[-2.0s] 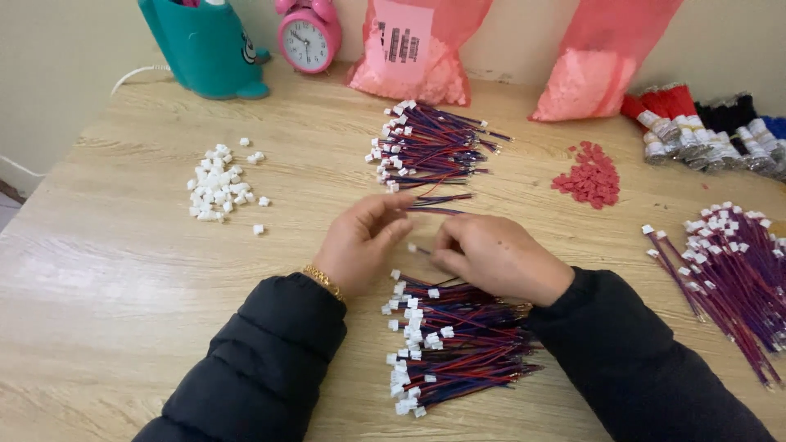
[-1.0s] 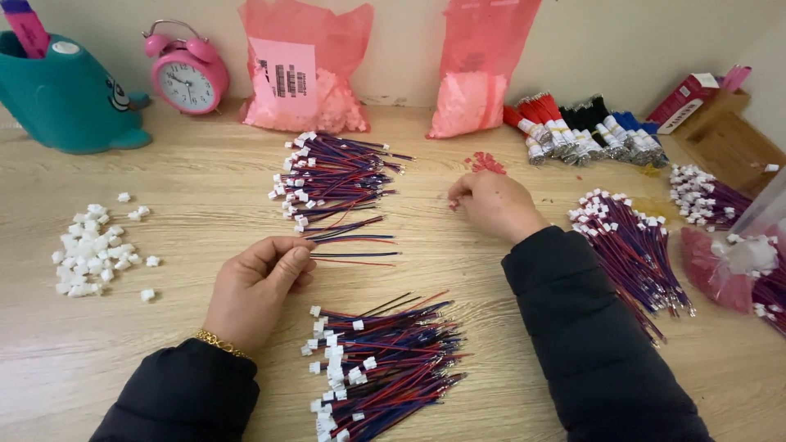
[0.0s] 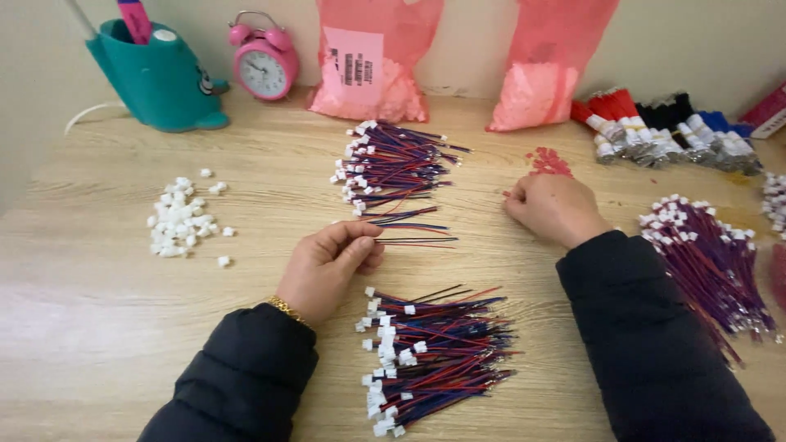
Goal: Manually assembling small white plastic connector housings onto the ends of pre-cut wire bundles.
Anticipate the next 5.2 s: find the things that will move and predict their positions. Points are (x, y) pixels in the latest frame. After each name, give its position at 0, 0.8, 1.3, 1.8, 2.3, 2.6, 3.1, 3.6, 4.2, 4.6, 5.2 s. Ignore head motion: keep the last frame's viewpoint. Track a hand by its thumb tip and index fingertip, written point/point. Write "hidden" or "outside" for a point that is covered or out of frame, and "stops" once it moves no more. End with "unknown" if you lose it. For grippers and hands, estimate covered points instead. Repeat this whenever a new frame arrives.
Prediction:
red, blue and black wire bundle with white connector: (409, 242) (387, 241) (410, 240) stops
small red plastic clip: (507, 204) (395, 248) (389, 242) (387, 247) (382, 245) (385, 246) (387, 248) (385, 243) stops
left hand: (369, 241)/(379, 231) (376, 241)/(374, 224) (380, 241)/(376, 219) (379, 243)/(374, 221) (374, 241)/(370, 215) (379, 242)/(374, 218) (384, 245)/(382, 222) (383, 241)/(379, 216) (377, 241)/(375, 211) (385, 247)/(378, 215) (378, 240)/(370, 205)
right hand: (508, 205)/(517, 208) (398, 262)/(388, 244) (393, 249)/(387, 239) (389, 253)/(379, 245) (386, 248)/(373, 242) (393, 247)/(377, 239) (396, 249)/(378, 238) (392, 243)/(381, 241) (396, 246)/(379, 241) (398, 244)/(383, 243) (398, 244)/(380, 237)

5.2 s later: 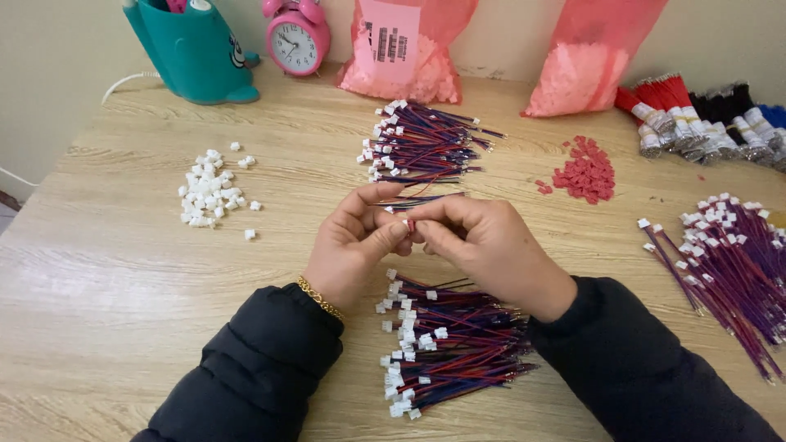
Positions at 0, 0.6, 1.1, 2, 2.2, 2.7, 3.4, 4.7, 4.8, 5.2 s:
red, blue and black wire bundle with white connector: (440, 227) (433, 226) (413, 228) (409, 225) (410, 225) (414, 230) (413, 230) (411, 210) (424, 215) (410, 222)
left hand: (404, 224)/(397, 187) (409, 228)/(402, 191) (405, 223)/(398, 188) (403, 221)/(396, 190) (402, 220)/(394, 188) (411, 231)/(406, 198) (411, 232)/(404, 197) (392, 214)/(397, 193) (379, 212)/(388, 196) (349, 194)/(364, 186)
right hand: (425, 229)/(407, 220) (414, 227)/(405, 217) (415, 221)/(406, 216) (413, 218)/(404, 213) (412, 218)/(402, 213) (415, 230)/(409, 224) (419, 230)/(410, 224) (417, 223)/(408, 213) (380, 291)/(375, 292) (309, 386)/(320, 345)

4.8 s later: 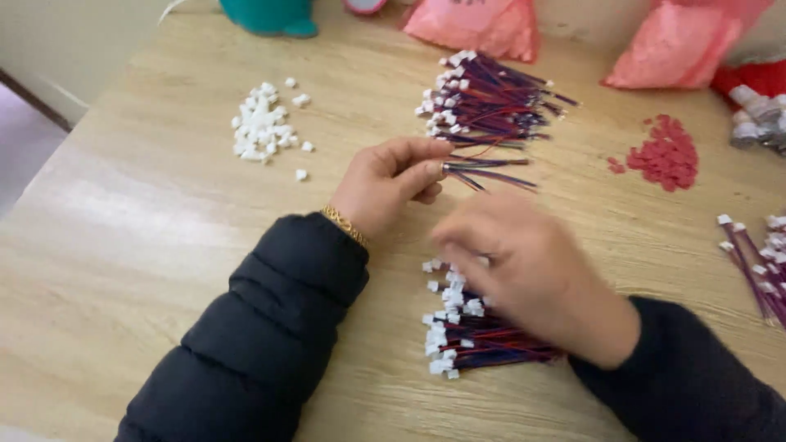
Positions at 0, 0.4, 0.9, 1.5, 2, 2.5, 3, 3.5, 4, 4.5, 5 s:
red, blue and black wire bundle with white connector: (485, 176) (476, 179) (479, 177) (484, 161) (518, 218) (485, 181) (484, 181) (486, 182) (510, 185) stops
small red plastic clip: hidden hidden hidden (497, 156) (490, 177) (488, 168) (489, 167) (488, 170) (488, 176) stops
left hand: (438, 167)/(449, 151) (415, 140)/(431, 135) (420, 150)/(430, 148) (466, 166)/(472, 155) (481, 178)/(490, 175) (478, 175)/(482, 172) (476, 172)/(482, 167) (480, 180)/(482, 176) (467, 171)/(470, 157) (466, 167)/(471, 177) (468, 172)/(473, 187)
right hand: (439, 246)/(434, 246) (346, 331)/(360, 294) (360, 289)/(374, 286) (505, 161)/(499, 150) (490, 176)/(487, 169) (490, 176)/(485, 163) (496, 169)/(487, 160) (488, 178)/(482, 159) (490, 183)/(485, 169) (493, 180)/(487, 167) (488, 181)/(485, 177)

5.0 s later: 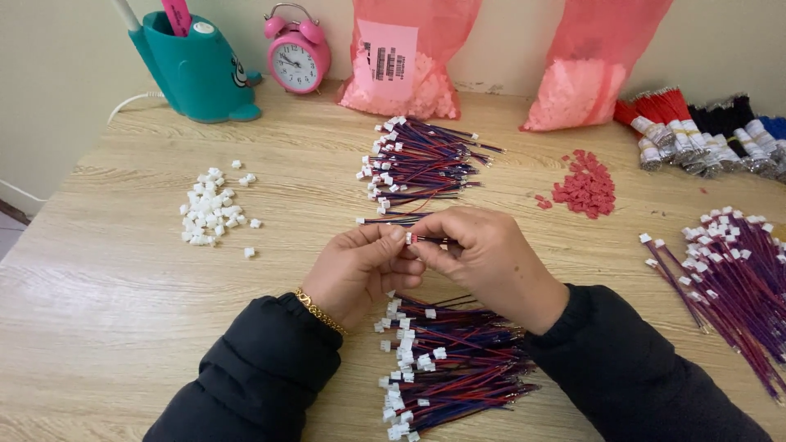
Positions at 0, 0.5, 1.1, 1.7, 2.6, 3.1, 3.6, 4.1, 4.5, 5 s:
red, blue and black wire bundle with white connector: (440, 242) (439, 240) (437, 242) (416, 260) (413, 243) (418, 253) (416, 249) (415, 258) (419, 259) (416, 248)
left hand: (403, 231)/(411, 243) (402, 232)/(407, 243) (403, 234)/(408, 247) (413, 252)/(413, 258) (407, 240)/(413, 247) (412, 247)/(414, 252) (407, 244)/(411, 248) (412, 252)/(413, 257) (413, 253)/(415, 258) (409, 243)/(414, 249)
right hand: (416, 241)/(411, 238) (418, 237)/(410, 232) (411, 246)/(407, 234) (412, 264)/(414, 253) (414, 249)/(416, 236) (416, 253)/(420, 243) (416, 247)/(417, 245) (413, 259)/(411, 253) (417, 260)/(417, 248) (413, 244)/(413, 235)

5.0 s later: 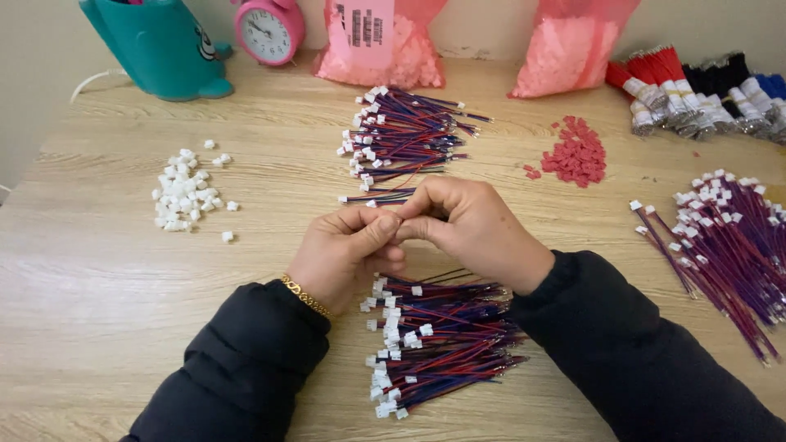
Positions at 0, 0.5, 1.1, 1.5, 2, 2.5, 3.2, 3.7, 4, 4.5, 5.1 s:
red, blue and black wire bundle with white connector: (400, 225) (394, 218) (397, 219) (395, 219) (396, 208) (418, 201) (408, 200) stops
red, blue and black wire bundle with white connector: (448, 280) (448, 280) (448, 280) (448, 280) (448, 280) (430, 289) (429, 259) (447, 272) (436, 264) (444, 239) (400, 221)
small red plastic clip: hidden hidden hidden hidden hidden hidden hidden hidden (527, 167) (529, 168) (406, 226)
left hand: (393, 220)/(399, 226) (383, 212)/(390, 220) (385, 214)/(392, 223) (383, 212)/(392, 222) (384, 203)/(389, 209) (395, 220)/(393, 188) (411, 237)/(426, 228) (406, 248)/(416, 236) (392, 225)/(401, 228) (393, 226)/(403, 214) (394, 220)/(401, 209)
right hand: (395, 221)/(394, 211) (400, 220)/(391, 212) (400, 220)/(391, 212) (397, 218)/(386, 211) (399, 211)/(384, 203) (421, 288)/(439, 285) (433, 255)/(431, 264) (477, 222)/(470, 219) (529, 181)/(534, 173) (534, 159)/(541, 163) (403, 245)/(391, 222)

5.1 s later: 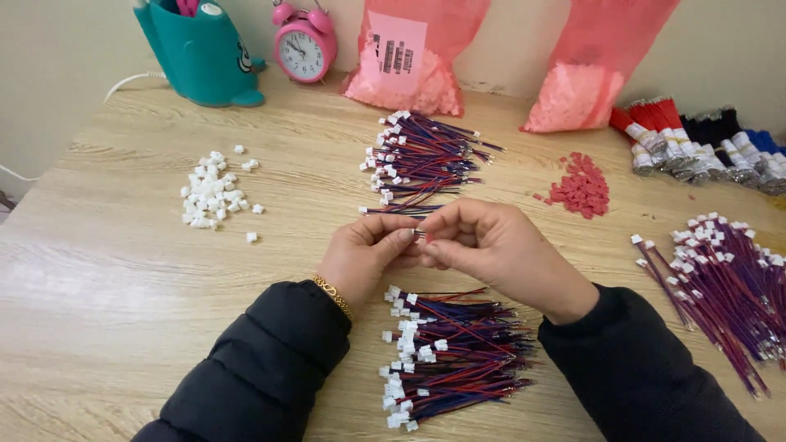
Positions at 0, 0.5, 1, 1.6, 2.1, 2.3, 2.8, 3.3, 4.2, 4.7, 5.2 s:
red, blue and black wire bundle with white connector: (420, 233) (449, 234) (443, 237) (449, 237) (449, 238) (451, 239) (443, 237) (423, 245) (422, 250) (421, 244) (417, 215)
left hand: (411, 233)/(418, 223) (411, 232)/(411, 210) (411, 234)/(404, 217) (416, 240)/(407, 220) (413, 238)/(407, 214) (414, 238)/(408, 220) (414, 232)/(414, 223) (413, 242)/(416, 234) (419, 246)/(416, 242) (415, 243)/(412, 236) (405, 222)/(403, 210)
right hand: (425, 254)/(414, 232) (419, 239)/(421, 233) (422, 241)/(420, 232) (421, 243)/(419, 237) (427, 241)/(417, 234) (428, 240)/(419, 232) (423, 236)/(417, 227) (425, 247)/(421, 239) (423, 248)/(422, 248) (428, 241)/(419, 239) (431, 232)/(417, 221)

